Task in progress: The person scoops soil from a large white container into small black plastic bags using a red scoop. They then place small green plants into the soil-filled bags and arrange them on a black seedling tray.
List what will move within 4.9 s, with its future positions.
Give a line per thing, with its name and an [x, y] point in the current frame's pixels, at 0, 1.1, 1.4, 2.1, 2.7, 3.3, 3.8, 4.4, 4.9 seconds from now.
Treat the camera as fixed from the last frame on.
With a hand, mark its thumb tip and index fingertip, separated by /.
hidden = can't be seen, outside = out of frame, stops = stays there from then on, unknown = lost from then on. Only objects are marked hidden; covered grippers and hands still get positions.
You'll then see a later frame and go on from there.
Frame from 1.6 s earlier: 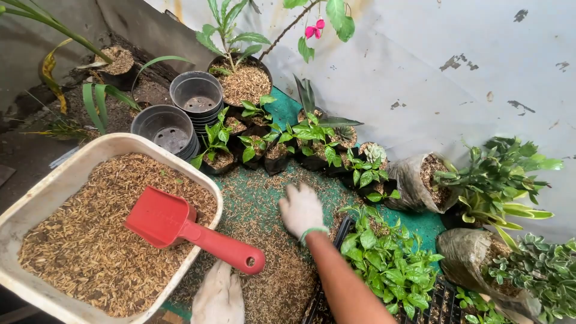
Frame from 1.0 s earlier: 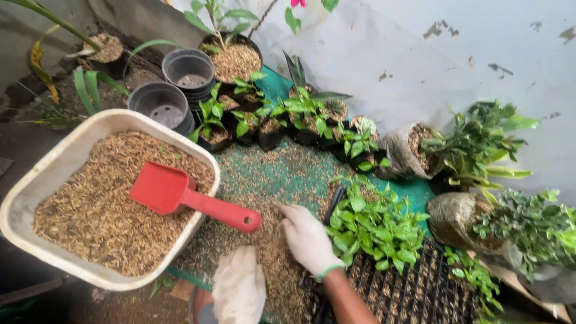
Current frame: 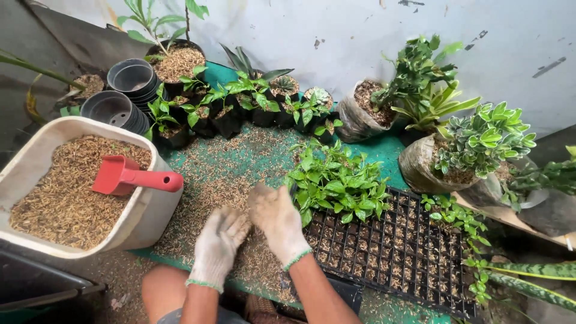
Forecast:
small black plastic bag: hidden hidden hidden hidden [339, 293] [347, 288] [321, 265] [306, 276] [274, 253]
stack of flat black plastic bags: [342, 293] [342, 293] [342, 293] [342, 293] [349, 291] [354, 285] [348, 293] [328, 297] [326, 283]
left hand: [220, 211]/[233, 208] [214, 188]/[240, 181] [182, 215]/[216, 201] [243, 220]/[233, 202] [312, 310]/[323, 270] [333, 312]/[342, 264] [321, 278]/[313, 245] [302, 290]/[297, 260] [273, 262]/[266, 235]
right hand: [273, 228]/[258, 201] [233, 200]/[233, 195] [227, 210]/[224, 193] [286, 248]/[279, 233] [353, 305]/[353, 297] [355, 290]/[361, 303] [364, 279]/[359, 268] [322, 317]/[331, 321] [340, 287]/[346, 293]

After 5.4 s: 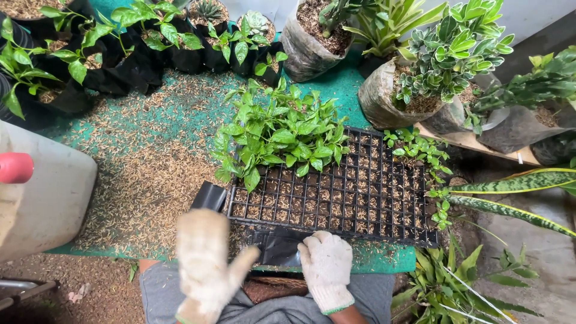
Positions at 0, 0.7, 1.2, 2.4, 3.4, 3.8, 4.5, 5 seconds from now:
stack of flat black plastic bags: [281, 247] [292, 247] [288, 247] [294, 232] [289, 230] stops
left hand: [256, 252]/[226, 217] [272, 260]/[275, 232] [248, 274]/[266, 237] [245, 253]/[272, 212] [267, 256]/[277, 223] [262, 242]/[274, 223] [255, 253]/[275, 224] [263, 243]/[275, 217]
right hand: [303, 244]/[307, 248] [311, 241]/[316, 242] [308, 239]/[313, 239] [325, 228]/[333, 225] [291, 253]/[294, 231] [296, 246]/[293, 226] [295, 250]/[297, 229] [299, 242]/[299, 221]

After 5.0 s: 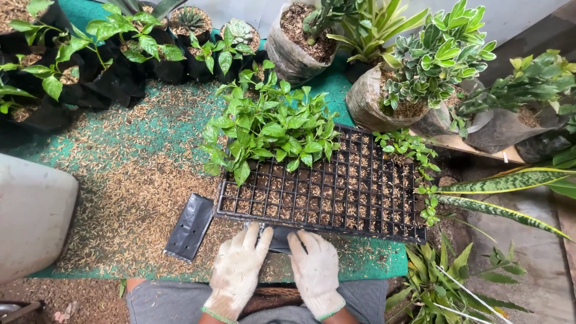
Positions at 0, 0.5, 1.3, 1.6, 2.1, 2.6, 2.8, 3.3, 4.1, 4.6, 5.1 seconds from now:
small black plastic bag: [191, 227] [191, 227] [196, 233] [208, 239] [204, 237] [212, 234] [212, 234] [216, 243] [216, 249] [210, 243] [182, 246]
stack of flat black plastic bags: [280, 239] [261, 244] stops
left hand: [256, 256]/[267, 228] [257, 258]/[248, 228] [171, 250]/[156, 220] [181, 257]/[171, 229] [184, 254]/[174, 227] [232, 259]/[180, 214] [205, 238]/[186, 202] [228, 241]/[208, 219] [212, 241]/[199, 208] [209, 240]/[193, 209] [170, 247]/[139, 224]
right hand: [292, 253]/[292, 231] [302, 258]/[310, 235] [244, 254]/[243, 235] [221, 244]/[230, 202] [212, 251]/[210, 239] [217, 248]/[222, 246] [213, 260]/[217, 264] [214, 265]/[231, 252] [201, 271]/[224, 253] [198, 259]/[217, 251] [144, 263]/[139, 233]

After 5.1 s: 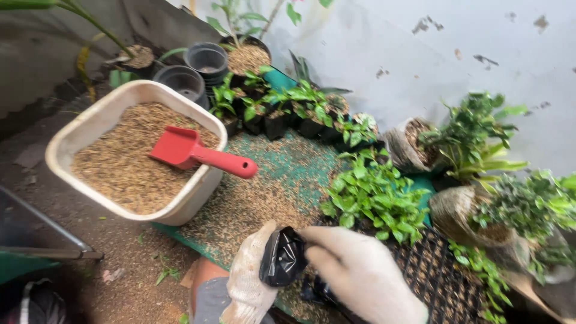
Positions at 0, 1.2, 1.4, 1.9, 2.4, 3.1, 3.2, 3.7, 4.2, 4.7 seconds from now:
red plastic scoop: [194, 153] [165, 158] [182, 137] [175, 152] [183, 166] [221, 142] [228, 130] [187, 103] [158, 99] [180, 146]
small black plastic bag: [283, 257] [106, 134] [110, 131] [114, 118] [157, 124] [131, 143] [130, 139] [140, 135] [137, 131] [130, 129]
left hand: [280, 252]/[267, 224] [111, 140]/[69, 113] [89, 129]/[71, 110] [111, 115]/[111, 106] [164, 143]/[164, 131] [134, 166]/[108, 117] [126, 160]/[114, 115] [145, 150]/[128, 107] [140, 154]/[126, 106] [142, 149]/[120, 108]
right hand: [310, 250]/[302, 229] [191, 165]/[207, 165] [206, 144]/[224, 148] [190, 159]/[203, 166] [201, 179]/[212, 182] [251, 165]/[247, 150] [264, 154]/[258, 138] [231, 123]/[231, 113] [237, 138]/[224, 109] [198, 150]/[201, 127]

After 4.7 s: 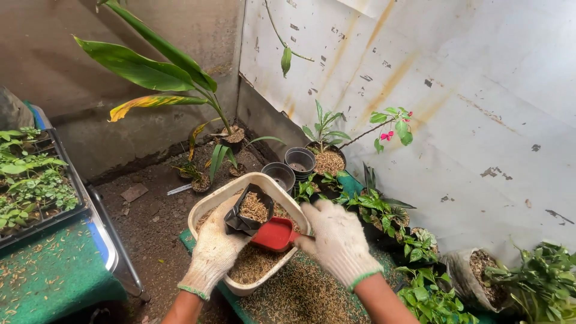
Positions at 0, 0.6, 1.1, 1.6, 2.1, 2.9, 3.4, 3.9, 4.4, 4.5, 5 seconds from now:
red plastic scoop: [284, 235] [279, 235] [279, 235] [279, 235] [279, 235] [279, 237] [282, 237] [333, 206] [296, 210] [309, 193] [286, 230]
small black plastic bag: [249, 211] [253, 212] [257, 221] [252, 224] [228, 205] [245, 191] [266, 206] [251, 211] [257, 214] stops
left hand: [254, 228]/[246, 194] [270, 246]/[260, 205] [268, 242]/[261, 198] [258, 240]/[252, 197] [238, 226]/[222, 191] [254, 214]/[248, 198] [269, 227]/[266, 205] [255, 231]/[244, 201] [268, 226]/[258, 195] [261, 228]/[255, 196] [269, 234]/[261, 201]
right hand: [297, 241]/[303, 223] [275, 209]/[272, 207] [286, 222]/[275, 214] [267, 232]/[268, 230] [285, 236]/[315, 220] [304, 250]/[307, 239] [295, 255]/[305, 257] [354, 234]/[344, 224] [364, 236]/[337, 207] [373, 235]/[348, 203] [303, 228]/[292, 190]

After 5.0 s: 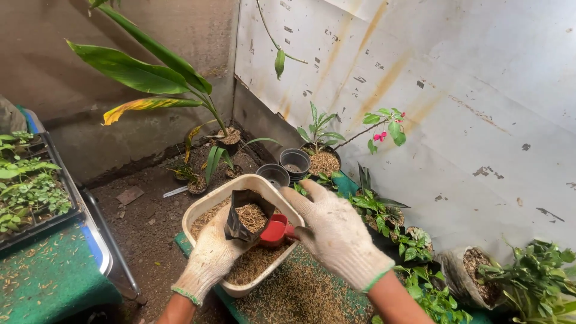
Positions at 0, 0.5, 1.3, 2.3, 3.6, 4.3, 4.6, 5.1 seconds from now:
red plastic scoop: [281, 230] [281, 230] [281, 230] [281, 230] [265, 234] [289, 243] [337, 268] outside
small black plastic bag: [248, 217] [326, 294] outside outside hidden hidden outside outside
left hand: [261, 237]/[254, 204] outside/[335, 286] [337, 323]/[333, 319] [335, 319]/[335, 312] [232, 238]/[229, 212] [253, 213]/[248, 195] [290, 244]/[282, 215] [344, 314]/[336, 293]
right hand: [294, 230]/[283, 192] [350, 305]/[350, 302] outside outside [289, 253]/[293, 248] [322, 280]/[321, 262] [373, 314]/[371, 292] outside

